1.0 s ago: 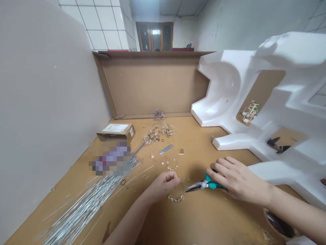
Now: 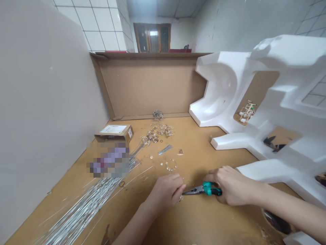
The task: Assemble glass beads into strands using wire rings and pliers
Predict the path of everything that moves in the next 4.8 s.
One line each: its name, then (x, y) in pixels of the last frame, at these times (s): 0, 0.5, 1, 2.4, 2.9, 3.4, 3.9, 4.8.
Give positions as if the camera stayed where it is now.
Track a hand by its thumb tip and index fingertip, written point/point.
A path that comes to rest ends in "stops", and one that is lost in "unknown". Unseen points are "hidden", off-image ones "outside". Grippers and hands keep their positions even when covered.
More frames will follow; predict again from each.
teal-handled needle-nose pliers: (206, 189) (206, 180) (214, 176) stops
wire ring with clear glass beads: (181, 197) (176, 192) (178, 195) (180, 192) (181, 191) (182, 192) (183, 190) (177, 179)
left hand: (182, 185)/(179, 193) (177, 175)/(176, 183) (184, 182)/(181, 189) (178, 182)/(177, 186) (178, 182)/(178, 185) (178, 183)/(178, 183) (180, 181)/(179, 184) (170, 169)/(168, 172)
right hand: (222, 192)/(214, 191) (212, 186)/(206, 175) (196, 180)/(189, 178) (188, 174)/(185, 178) (189, 173)/(186, 177) (186, 175)/(182, 178) (185, 176)/(183, 179) (182, 173)/(178, 176)

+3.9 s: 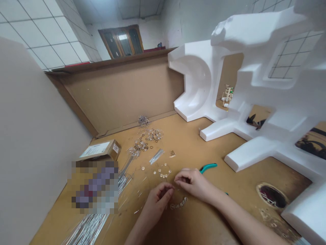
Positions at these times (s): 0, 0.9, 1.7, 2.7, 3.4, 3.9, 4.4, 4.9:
wire ring with clear glass beads: (178, 198) (170, 188) (169, 187) (174, 190) (174, 192) (176, 192) (175, 193) (176, 196)
left hand: (173, 189)/(174, 192) (160, 179)/(159, 183) (161, 180)/(160, 180) (162, 183)/(163, 185) (163, 183)/(165, 183) stops
right hand: (178, 182)/(177, 186) (173, 180)/(171, 184) (184, 184)/(175, 184) (178, 174)/(175, 177) (177, 178)/(174, 181) (178, 175)/(175, 178) (177, 177)/(175, 180) (175, 183)/(174, 187)

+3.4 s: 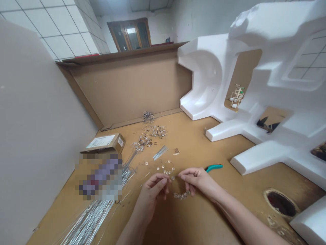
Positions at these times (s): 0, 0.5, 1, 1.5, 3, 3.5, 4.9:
teal-handled needle-nose pliers: (210, 172) (210, 172) (210, 172) (210, 172) (210, 172) (210, 172) (201, 181)
wire ring with clear glass beads: (178, 189) (180, 189) (180, 190) (180, 194) (178, 196) (177, 200) (171, 204)
left hand: (168, 179)/(169, 180) (170, 181)/(171, 181) (169, 181)/(171, 181) (168, 180)/(169, 180) (171, 182)/(171, 188) (173, 186)/(173, 188) (167, 179)/(169, 187)
right hand: (181, 175)/(178, 178) (183, 173)/(179, 176) (182, 174)/(179, 178) (180, 180)/(178, 184) (178, 183)/(174, 186) (178, 183)/(173, 184) (223, 193)/(202, 171)

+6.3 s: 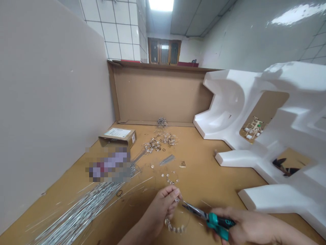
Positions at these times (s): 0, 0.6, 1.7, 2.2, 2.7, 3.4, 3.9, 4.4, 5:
teal-handled needle-nose pliers: (211, 220) (211, 221) hidden hidden (217, 215) (216, 217) (218, 220) (218, 212) (210, 214)
wire ring with clear glass beads: (178, 218) (175, 212) (175, 211) (179, 222) (179, 222) (179, 223) (179, 223) (178, 219) (185, 231)
left hand: (180, 189)/(179, 199) (175, 183)/(174, 192) (178, 185)/(176, 194) (184, 193)/(182, 204) (184, 194)/(183, 205) (184, 194)/(183, 205) (185, 194)/(183, 204) (182, 192)/(182, 202) (193, 205)/(191, 215)

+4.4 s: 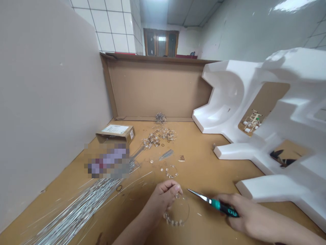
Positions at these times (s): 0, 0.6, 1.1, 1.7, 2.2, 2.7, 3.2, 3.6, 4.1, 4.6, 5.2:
teal-handled needle-nose pliers: (215, 203) (208, 203) stops
wire ring with clear glass beads: (176, 211) (184, 222) (191, 201) (192, 204) (191, 205) (193, 204) (193, 213) (194, 216) (192, 216) (195, 217) (191, 210)
left hand: (180, 185)/(180, 195) (191, 197)/(189, 207) (189, 198)/(187, 193) (187, 194)/(184, 193) (188, 194)/(185, 192) (189, 194)/(189, 198) (188, 196)/(189, 198) (191, 199)/(190, 202) (193, 200)/(190, 202) (192, 201)/(194, 205) (186, 192)/(191, 199)
right hand: (232, 218)/(215, 206) (199, 201)/(193, 195) (197, 187)/(191, 191) (197, 191)/(193, 200) (195, 188)/(193, 196) (197, 189)/(195, 196) (196, 188)/(196, 197) (199, 194)/(200, 203) (197, 193)/(197, 201) (200, 193)/(199, 200) (209, 194)/(203, 196)

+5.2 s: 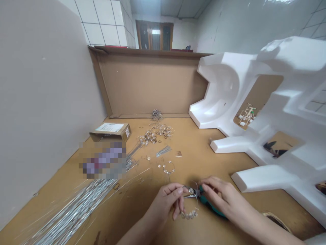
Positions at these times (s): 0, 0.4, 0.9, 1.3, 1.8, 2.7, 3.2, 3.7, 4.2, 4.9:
teal-handled needle-nose pliers: (203, 195) (203, 195) (203, 195) (203, 195) (204, 194) (207, 212) (208, 200) (208, 200) (209, 204) (210, 205)
wire ring with clear glass beads: (188, 204) (185, 204) (188, 208) (185, 205) (184, 209) (182, 200) (184, 201) (187, 203) (187, 204) (187, 206)
left hand: (183, 187)/(188, 193) (181, 186)/(186, 193) (187, 195)/(190, 203) (182, 187)/(186, 194) (182, 190)/(186, 196) (181, 184)/(183, 191) (183, 187)/(185, 194) (184, 188)/(187, 195) (185, 189)/(188, 197) (184, 189)/(189, 196)
right hand: (205, 188)/(200, 190) (219, 212)/(202, 185) (190, 197)/(191, 202) (216, 211)/(206, 187) (220, 206)/(203, 187) (234, 242)/(208, 221) (232, 215)/(212, 196) (234, 219)/(213, 198) (236, 223)/(220, 213) (234, 222)/(222, 212)

